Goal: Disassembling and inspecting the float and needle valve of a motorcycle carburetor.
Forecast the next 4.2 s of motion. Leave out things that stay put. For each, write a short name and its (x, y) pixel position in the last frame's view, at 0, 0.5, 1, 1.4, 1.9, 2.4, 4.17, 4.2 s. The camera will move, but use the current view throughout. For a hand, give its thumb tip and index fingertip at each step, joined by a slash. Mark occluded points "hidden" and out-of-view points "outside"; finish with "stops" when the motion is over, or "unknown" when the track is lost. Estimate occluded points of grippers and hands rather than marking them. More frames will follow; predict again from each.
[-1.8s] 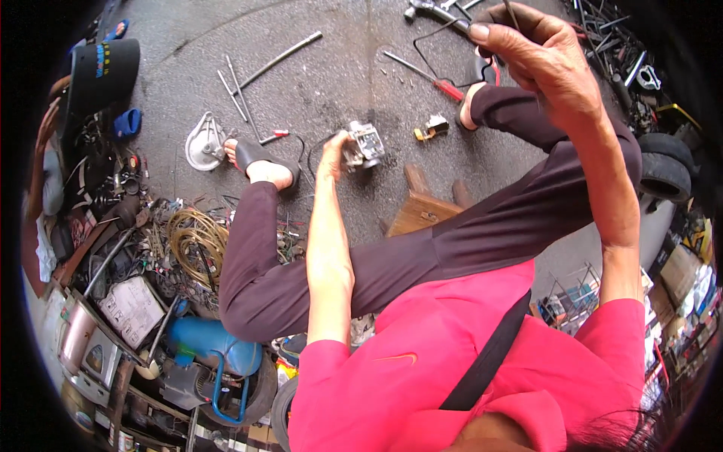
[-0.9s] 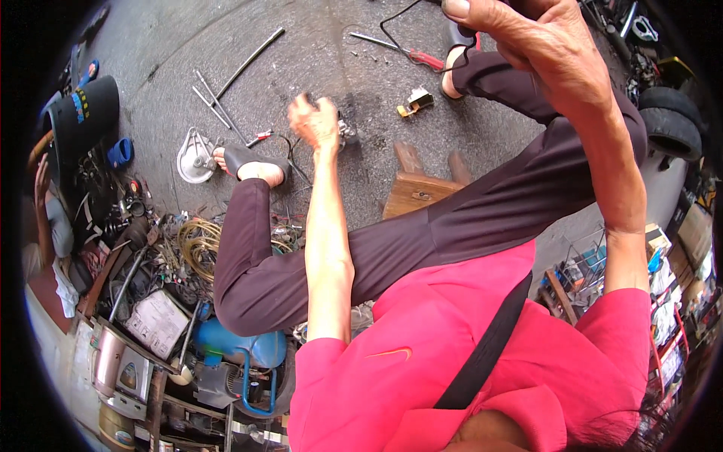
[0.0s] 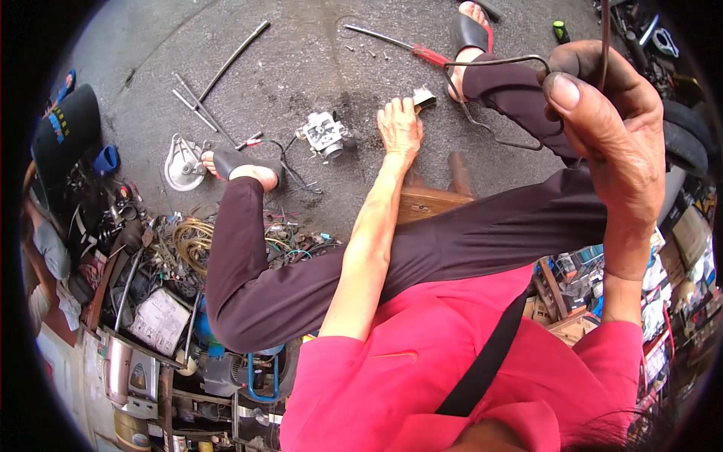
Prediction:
gray metal float bowl: (424, 98) (424, 98) (421, 97) (410, 85) (260, 124) (202, 318) (178, 253) (174, 250)
orange carburetor float: hidden hidden hidden (416, 104) (298, 160) (251, 321) (219, 324) (214, 333)
thin black rubber gasket: (499, 102) (495, 112) (483, 107) (471, 66) outside (286, 217) (332, 191) (332, 187)
thin metal rod with bent tip: (604, 43) (595, 34) (584, 33) (584, 29) hidden (161, 132) (220, 34) (218, 26)
left hand: (418, 121)/(409, 107) (427, 116)/(413, 83) (421, 110)/(414, 90) (416, 91)/(401, 81) (275, 114)/(277, 82) (222, 253)/(221, 182) (237, 212)/(180, 211) (236, 215)/(179, 221)
right hand: (554, 80)/(547, 66) (546, 90)/(542, 77) (533, 85)/(533, 75) (535, 55)/(522, 46) outside (213, 237)/(262, 140) (224, 144)/(266, 111) (227, 140)/(270, 108)

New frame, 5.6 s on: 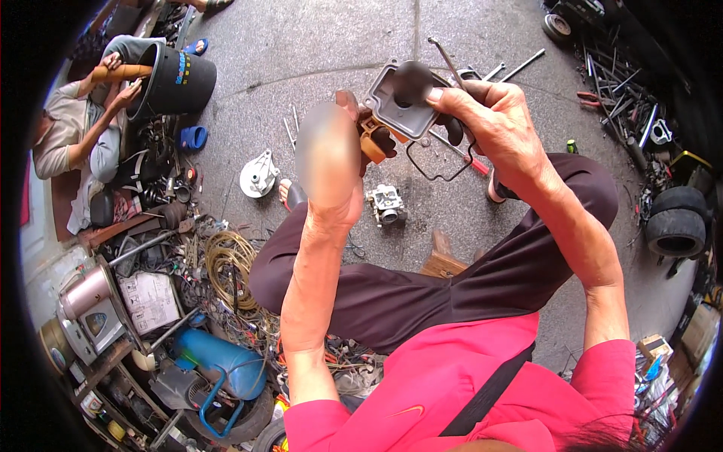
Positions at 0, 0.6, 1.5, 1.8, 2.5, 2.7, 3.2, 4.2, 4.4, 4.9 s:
gray metal float bowl: (404, 99) (396, 114) (383, 114) (389, 115) (413, 120) (412, 123) (410, 123) (416, 127) (418, 129) (422, 130)
orange carburetor float: (378, 138) (381, 158) (380, 158) (385, 157) (399, 162) (401, 165) (398, 167) (402, 170) stops
thin black rubber gasket: (441, 154) (433, 169) (443, 171) (481, 137) (417, 120) (406, 126) (408, 118) (414, 123) stops
thin metal rod with bent tip: (450, 64) (439, 77) (456, 103) (515, 54) (495, 48) (469, 61) (474, 60) (464, 72) (466, 70) (437, 91)
left hand: (347, 104)/(365, 105) (341, 119)/(392, 115) (316, 120)/(371, 107) (329, 116)/(379, 113) (358, 115)/(405, 115) (351, 115)/(408, 119) (354, 120)/(408, 124) (358, 121)/(412, 127) (362, 123)/(414, 130) (370, 123)/(417, 131)
right hand: (435, 93)/(435, 111) (426, 114)/(427, 131) (452, 142)/(449, 144) (502, 121)/(467, 105) (454, 95)/(450, 109) (435, 99)/(436, 113) (441, 93)/(446, 106) (436, 107)/(460, 116) (440, 106)/(453, 104) (438, 117)/(430, 98)

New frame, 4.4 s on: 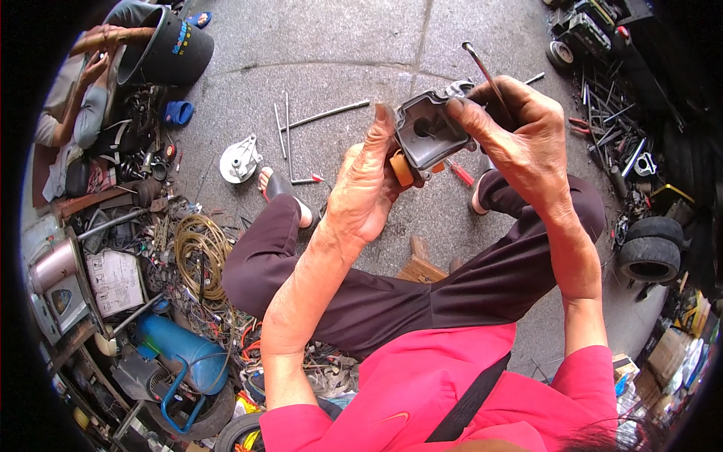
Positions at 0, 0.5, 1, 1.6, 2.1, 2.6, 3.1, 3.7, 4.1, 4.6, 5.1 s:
gray metal float bowl: (430, 129) (434, 130) (435, 130) (434, 132) (425, 145) (414, 114) (421, 114) (428, 117) (419, 126) (424, 134) (425, 116)
orange carburetor float: (409, 169) (410, 171) (411, 170) (410, 172) (409, 171) (397, 160) (392, 162) (396, 164) (393, 167) (392, 174) (399, 167)
thin black rubber gasket: (429, 124) (430, 127) (432, 127) (430, 130) (422, 121) (414, 112) (421, 113) (428, 116) (419, 124) (424, 133) (425, 116)
thin metal rod with bent tip: (489, 79) (457, 95) (455, 102) (432, 110) (415, 128) (457, 90) (444, 97) (446, 96) (464, 84) (465, 86) (472, 74)
left hand: (377, 112)/(422, 130) (384, 114)/(425, 132) (385, 112)/(428, 127) (387, 108)/(425, 132) (382, 118)/(420, 125) (352, 98)/(404, 110) (360, 100)/(410, 113) (380, 109)/(407, 144) (382, 118)/(412, 118) (387, 124)/(414, 122) (382, 131)/(416, 121)
right hand: (458, 110)/(469, 110) (454, 120)/(449, 100) (440, 134)/(453, 93) (421, 142)/(445, 93) (427, 141)/(424, 113) (433, 130)/(466, 80) (414, 161)/(434, 105) (417, 153)/(434, 127) (438, 107)/(439, 121) (439, 106)/(445, 121) (447, 98)/(446, 110)

